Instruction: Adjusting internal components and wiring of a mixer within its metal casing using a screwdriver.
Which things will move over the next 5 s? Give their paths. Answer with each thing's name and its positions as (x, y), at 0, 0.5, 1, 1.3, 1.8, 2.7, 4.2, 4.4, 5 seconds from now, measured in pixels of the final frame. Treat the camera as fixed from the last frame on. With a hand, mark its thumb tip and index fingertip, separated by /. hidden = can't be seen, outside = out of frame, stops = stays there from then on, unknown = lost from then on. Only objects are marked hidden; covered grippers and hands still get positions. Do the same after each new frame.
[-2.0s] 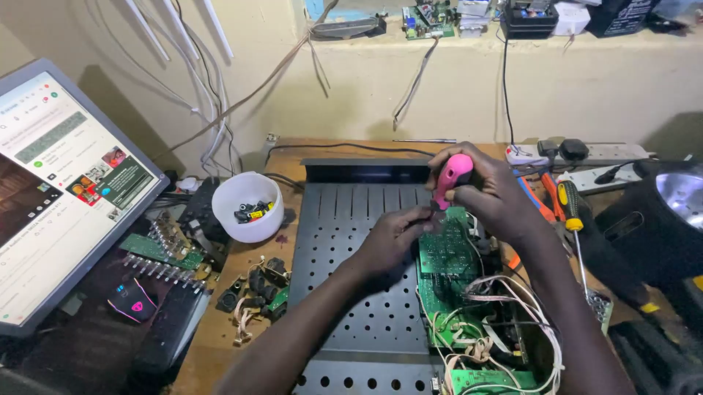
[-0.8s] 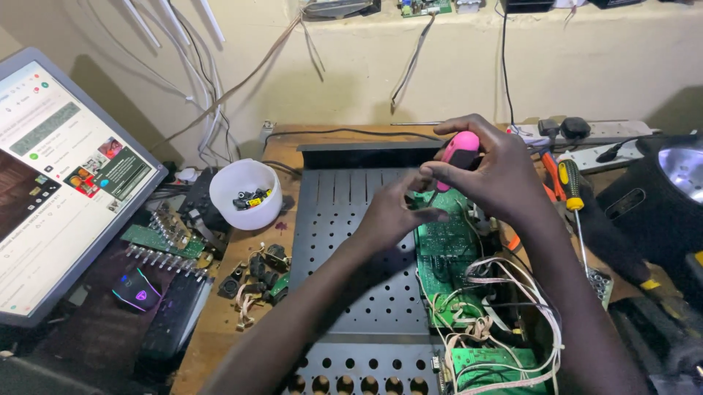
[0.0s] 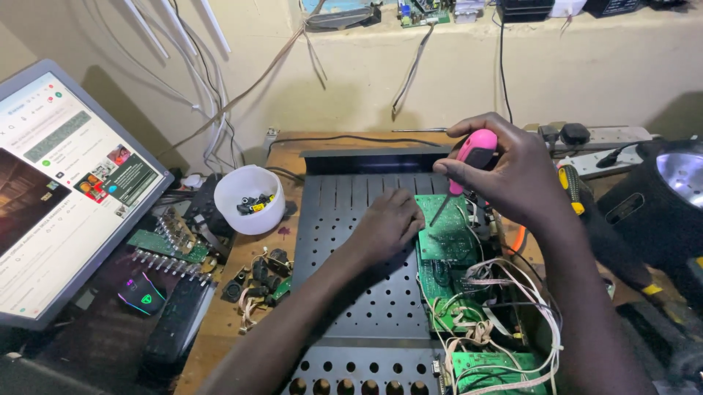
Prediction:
pink and black screwdriver: (464, 176) (463, 181) (462, 188) (455, 191) (445, 198) (441, 205) (463, 203) (571, 188) outside
left hand: (421, 223)/(414, 221) (429, 220)/(416, 213) (421, 221)/(419, 228) (418, 221)/(418, 224) (394, 232)/(414, 219) (442, 241)/(448, 216) (425, 243)/(426, 248) (442, 215)/(439, 236) outside
right hand: (445, 169)/(456, 135) (443, 177)/(452, 149) (440, 185)/(449, 159) (432, 189)/(438, 164) (430, 210)/(429, 178) (439, 204)/(420, 170) (446, 196)/(444, 155) (554, 172)/(575, 124) outside

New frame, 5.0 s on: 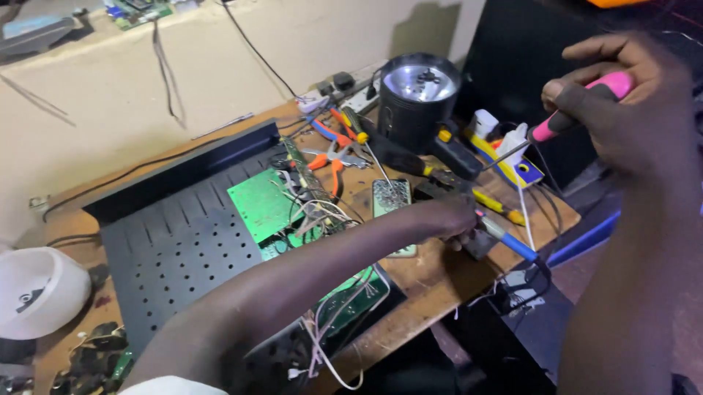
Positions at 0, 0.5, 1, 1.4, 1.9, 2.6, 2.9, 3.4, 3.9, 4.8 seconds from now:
pink and black screwdriver: (552, 125) (561, 144) (561, 148) (561, 150) (561, 148) (565, 150) (562, 152) (527, 134) (378, 111) (261, 150)
left hand: (471, 221)/(473, 229) (467, 239)/(475, 251) (491, 246)/(478, 262) (489, 247)/(479, 249) (479, 264)/(495, 250) (492, 243)/(482, 236) (492, 247)/(478, 239) (456, 224)/(442, 213) (322, 177)/(301, 166) (266, 252)/(221, 189)
right hand: (550, 89)/(569, 57) (551, 105)/(566, 82) (551, 110)/(563, 92) (548, 113)/(558, 97) (549, 112)/(561, 94) (559, 108)/(570, 95) (552, 111)/(566, 97) (512, 87)/(532, 76) (353, 47)/(376, 35) (219, 107)/(230, 99)

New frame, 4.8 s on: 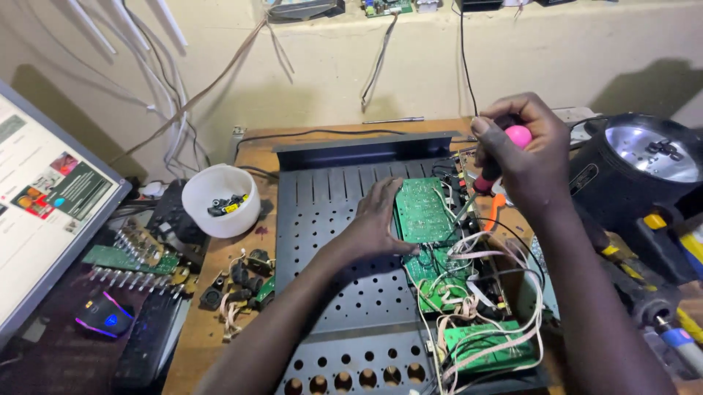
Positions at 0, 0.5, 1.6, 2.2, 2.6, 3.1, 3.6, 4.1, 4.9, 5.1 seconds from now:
pink and black screwdriver: (491, 172) (496, 172) (464, 193) (476, 193) (492, 190) (501, 185) (498, 176) (504, 180) (501, 183) (482, 179)
small green circuit board: (424, 211) (425, 210) (441, 203) (458, 189) (467, 200) (474, 202) (471, 199) (470, 199) (466, 199) (455, 201)
left hand: (424, 260)/(401, 184) (421, 247)/(398, 174) (424, 236)/(420, 153) (459, 188)/(450, 143) (394, 215)/(399, 208) (443, 235)/(441, 227) (450, 239)/(444, 234) (447, 234)/(442, 230) (397, 214)/(398, 200) (390, 218)/(396, 201)
right hand: (476, 120)/(485, 115) (490, 122)/(499, 119) (444, 239)/(430, 161) (450, 228)/(452, 142) (461, 208)/(465, 146) (474, 194)/(472, 142) (476, 185)/(469, 138) (479, 184)/(477, 138) (478, 184)/(475, 140) (462, 185)/(455, 141)

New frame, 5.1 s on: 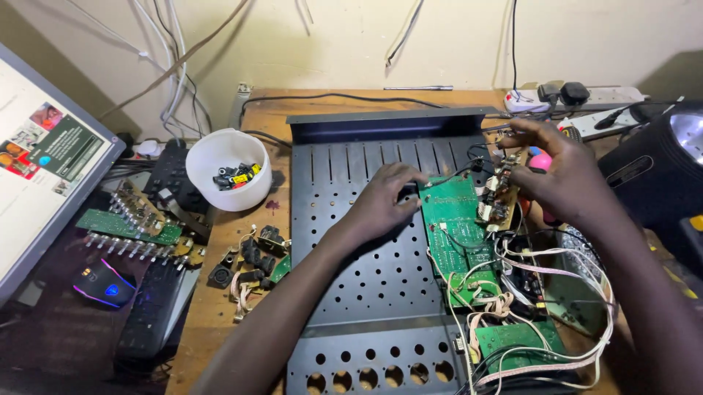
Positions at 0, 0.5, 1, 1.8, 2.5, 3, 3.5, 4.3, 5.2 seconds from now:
pink and black screwdriver: (537, 170) (536, 161) (467, 179) (457, 179) (453, 191) (457, 184) (459, 190) (451, 178) (436, 139)
small green circuit board: (500, 191) (458, 205) stops
left hand: (421, 204)/(428, 185) (418, 209)/(428, 188) (412, 209)/(441, 179) (443, 212)/(455, 187) (443, 215)/(453, 202) (442, 212)/(453, 204) (443, 220)/(453, 211) (414, 231)/(423, 225) (406, 175)/(412, 167)
right hand: (512, 175)/(509, 122) (504, 127)/(512, 72) (470, 127)/(475, 95) (446, 190)/(442, 162) (472, 193)/(434, 169) (455, 202)/(448, 132) (440, 200)/(434, 134) (445, 185)/(439, 137) (424, 139)/(427, 97)

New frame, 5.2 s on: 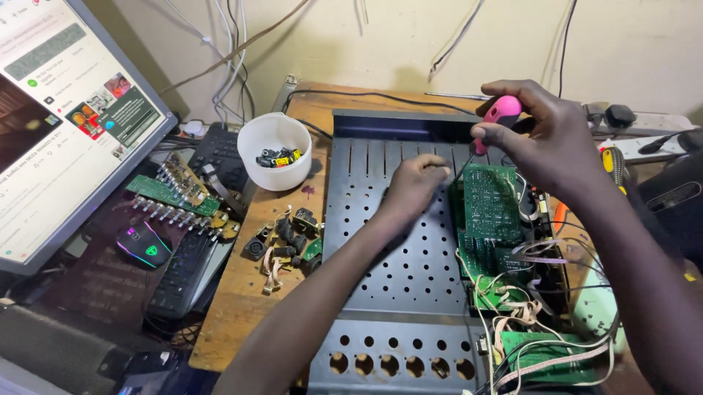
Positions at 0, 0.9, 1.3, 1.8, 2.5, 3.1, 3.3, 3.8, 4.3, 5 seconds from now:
pink and black screwdriver: (487, 134) (496, 129) (494, 127) (496, 130) (497, 125) (496, 125) (495, 125) (497, 124) (506, 124) (498, 119)
left hand: (447, 171)/(452, 164) (475, 165)/(477, 164) (478, 164)/(480, 160) (476, 168)/(477, 168) (475, 165)/(477, 154) (477, 162)/(482, 156) (472, 161)/(482, 153) (472, 163)/(476, 152) (483, 162)/(488, 158) (514, 168)/(483, 142)
right hand: (475, 132)/(483, 93) (483, 133)/(488, 94) (483, 133)/(487, 90) (479, 130)/(487, 80) (522, 115)/(498, 97) (509, 125)/(496, 95) (510, 126)/(494, 97) (490, 122)/(488, 98) (527, 124)/(493, 85) (497, 118)/(493, 90)

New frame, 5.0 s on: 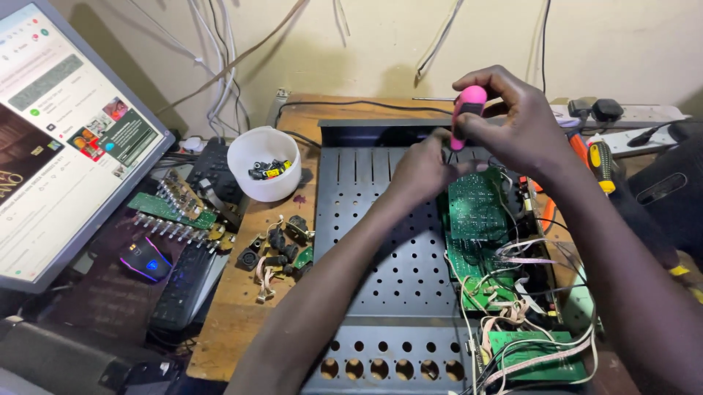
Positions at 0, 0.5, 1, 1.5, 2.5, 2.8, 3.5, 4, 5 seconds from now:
pink and black screwdriver: (462, 123) (462, 125) (471, 126) (487, 119) (512, 240) (515, 242) (500, 246) (502, 246) (521, 261)
left hand: (487, 168)/(460, 144) (478, 164)/(464, 155) (445, 179)/(447, 168) (430, 173)/(429, 180) (470, 265)/(482, 262) (480, 271)/(486, 269) (474, 274)/(474, 270) (471, 274)/(471, 271) (491, 284)/(480, 273)
right hand: (460, 121)/(456, 95) (449, 124)/(452, 93) (457, 114)/(464, 80) (478, 99)/(491, 59) (502, 220)/(515, 205) (505, 221)/(515, 204) (487, 256)/(481, 221) (490, 256)/(484, 220) (490, 255)/(495, 215)

